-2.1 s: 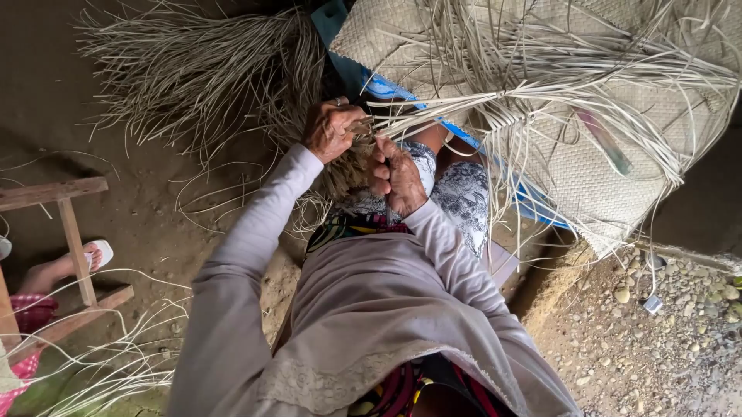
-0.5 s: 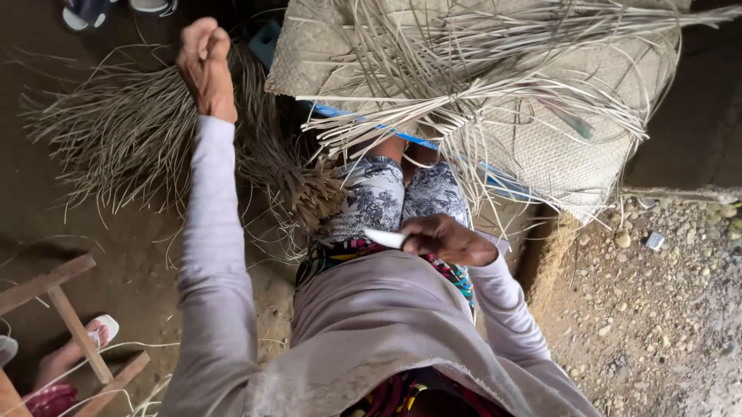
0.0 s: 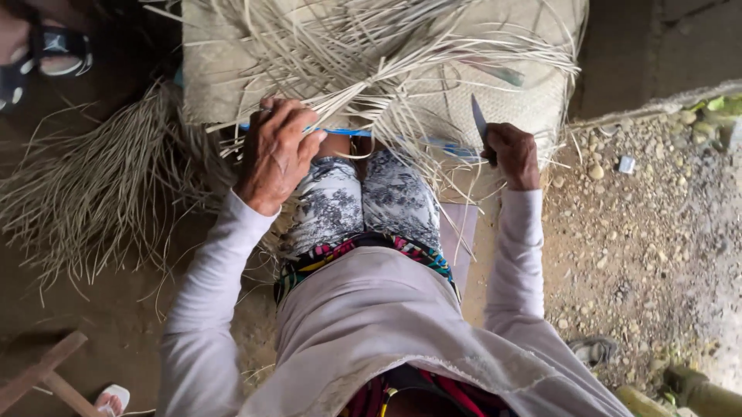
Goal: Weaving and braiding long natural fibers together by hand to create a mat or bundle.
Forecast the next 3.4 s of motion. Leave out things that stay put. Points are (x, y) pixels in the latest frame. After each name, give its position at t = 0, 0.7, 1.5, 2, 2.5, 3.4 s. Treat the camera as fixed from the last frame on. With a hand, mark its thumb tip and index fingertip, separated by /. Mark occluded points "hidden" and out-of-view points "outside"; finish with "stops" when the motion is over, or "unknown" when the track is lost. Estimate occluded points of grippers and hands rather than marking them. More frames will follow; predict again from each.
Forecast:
small knife: (485, 133) (490, 96) (493, 77) (497, 44) stops
bundle of long pale fibers: (406, 66) (414, 64) (403, 55) (398, 60) (379, 91) (293, 75)
left hand: (324, 131)/(318, 119) (319, 131)/(310, 122) (329, 122)/(317, 92) (369, 82)/(363, 73) (346, 94)/(345, 89) (76, 135)/(72, 138)
right hand: (488, 136)/(483, 133) (486, 92)/(482, 84) (464, 56)/(459, 52) (405, 78)/(404, 66) (377, 76)/(381, 78) (565, 36)/(582, 61)

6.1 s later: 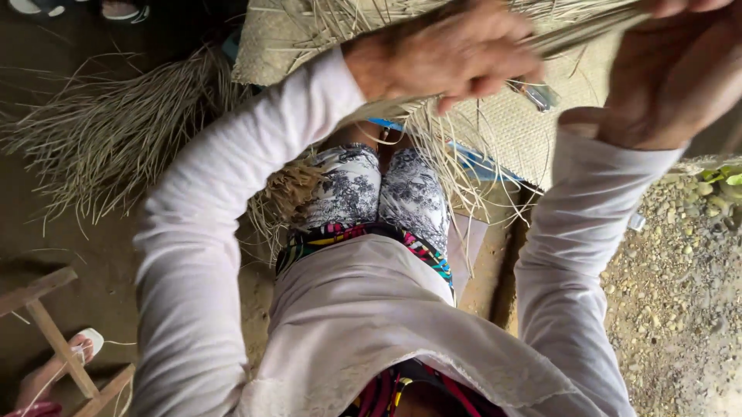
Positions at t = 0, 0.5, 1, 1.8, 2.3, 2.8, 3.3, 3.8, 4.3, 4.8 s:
small knife: (533, 95) (533, 95) (533, 95) (533, 95) (533, 95) (533, 95) (533, 95) (528, 67) (598, 136) (234, 189)
bundle of long pale fibers: (568, 37) (454, 71) (448, 52) (441, 54) (367, 46) (334, 34) (312, 30) (322, 28) (340, 20) (308, 33)
left hand: (531, 61)/(508, 77) (240, 123)/(240, 132) (389, 84)/(386, 89) (365, 90)/(348, 100) (212, 102)/(214, 112) (171, 91)/(172, 99) (166, 96)/(173, 105) (173, 99)/(180, 107) (154, 93)/(162, 111) (170, 100)/(176, 114)
right hand: outside (739, 4)/outside (429, 89)/(440, 34) (368, 89)/(377, 85) (401, 39)/(386, 42) (424, 18)/outside (562, 98)/(554, 97) (531, 97)/(536, 90) (624, 157)/(631, 160) (313, 172)/(309, 172)

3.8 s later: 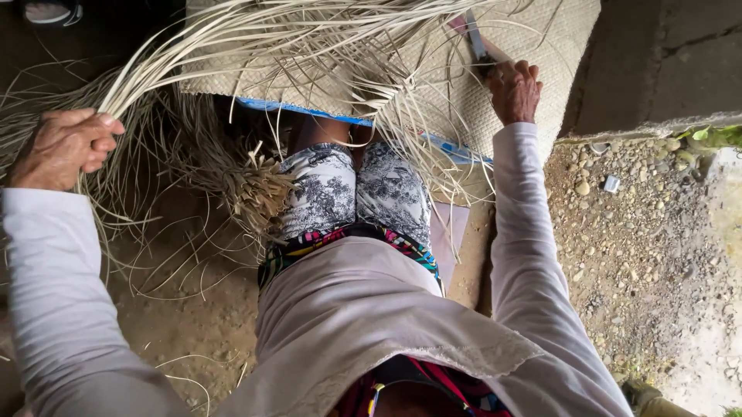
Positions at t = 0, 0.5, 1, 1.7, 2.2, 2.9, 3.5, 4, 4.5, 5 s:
small knife: (485, 58) (577, 120) (224, 214) (97, 173) (68, 163) (79, 125) (71, 110) (96, 143) (75, 172) (76, 182)
bundle of long pale fibers: (267, 25) (291, 18) (270, 29) (286, 30) (264, 29) (290, 18) (273, 26) (317, 28) (313, 27) (310, 29)
left hand: (110, 123)/(120, 129) (80, 125)/(94, 144) (100, 131)/(111, 146) (126, 150)/(140, 164) (89, 148)/(101, 160) (112, 144)/(115, 167) (100, 139)/(110, 156) (129, 149)/(121, 133) (100, 153)/(107, 172) (148, 179)/(157, 186)
right hand: (496, 78)/(500, 70) (591, 135)/(598, 136) (273, 191)/(269, 190) (95, 136)/(132, 172) (79, 129)/(118, 158) (92, 128)/(122, 158) (86, 122)/(131, 158) (105, 131)/(144, 163) (106, 152)/(147, 182) (107, 167)/(142, 188)

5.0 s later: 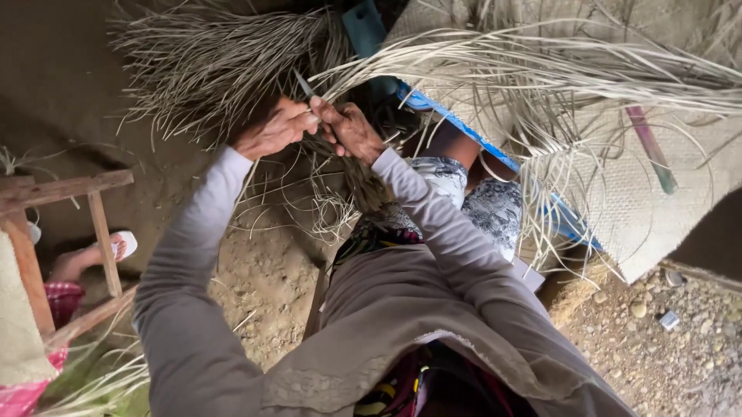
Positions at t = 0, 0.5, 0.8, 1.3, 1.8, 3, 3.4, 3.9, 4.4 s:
small knife: (317, 107) (335, 110) (385, 211) (681, 226) (649, 183) (695, 188) stops
bundle of long pale fibers: (522, 60) (680, 97) stops
bunch of short fiber offcuts: hidden (231, 115) (229, 123) (268, 150) (296, 156) (474, 114) (487, 109) (475, 121) (465, 112)
left hand: (321, 122)/(319, 130) (245, 85)/(244, 86) (237, 104)/(243, 112) (277, 133)/(281, 140) (306, 140)/(310, 146) (501, 101)/(512, 103) (495, 111)/(518, 92) (479, 105)/(489, 124) (460, 99)/(470, 118)
right hand: (313, 100)/(325, 129) (333, 117)/(332, 144) (392, 227)/(381, 212) (663, 230)/(674, 215) (634, 183)/(641, 175) (470, 172)/(453, 138) (477, 152)/(460, 159) (495, 151)/(467, 167) (495, 176)/(492, 166)

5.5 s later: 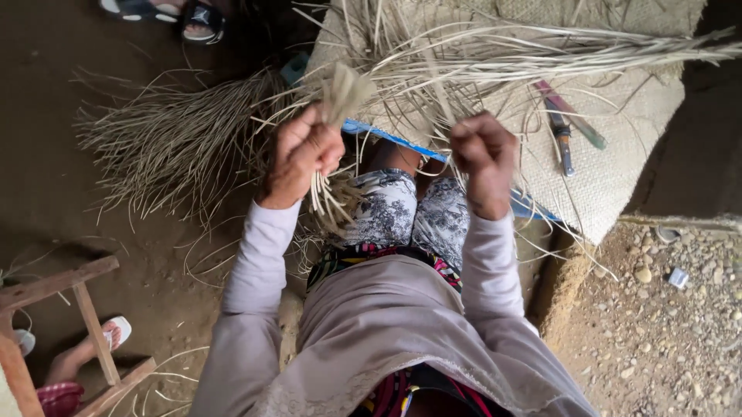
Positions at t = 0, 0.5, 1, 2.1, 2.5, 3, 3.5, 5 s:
bunch of short fiber offcuts: (330, 139) (349, 142) (360, 148) (372, 150) (373, 149) (375, 156) (382, 151) (395, 143)
left hand: (329, 126)/(349, 114) (354, 134)/(365, 131) (365, 136)/(374, 145) (379, 143)/(385, 145) (386, 133)/(389, 153) (384, 145)/(386, 145) (397, 139)/(395, 143) (367, 157)/(406, 183)
right hand: (460, 135)/(457, 136) (397, 138)/(408, 127) (394, 155)/(389, 152) (388, 145)/(389, 156) (399, 149)/(401, 142) (402, 156)/(389, 152) (403, 148)/(409, 149) (407, 137)/(402, 144)

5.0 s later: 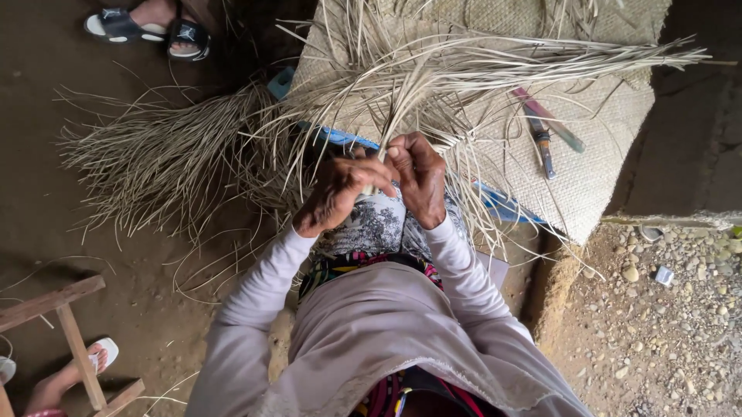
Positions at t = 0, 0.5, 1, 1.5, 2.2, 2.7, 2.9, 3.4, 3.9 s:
bunch of short fiber offcuts: (383, 151) (367, 202) (364, 181) (306, 162) (242, 156) hidden hidden hidden hidden
left hand: (356, 164)/(395, 190) (373, 197)/(380, 192) (368, 168)/(369, 166) (313, 154)/(315, 155) (227, 156)/(226, 154) (297, 148)/(300, 148) (238, 163)/(236, 170) (342, 117)/(319, 44) (347, 85)/(344, 80)
right hand: (394, 145)/(390, 152) (373, 189)/(372, 185) (363, 172)/(359, 172) (358, 176)/(358, 177) (415, 173)/(411, 168) (432, 155)/(429, 151) (485, 138)/(480, 136) (449, 160)/(444, 160) (437, 187)/(491, 141)

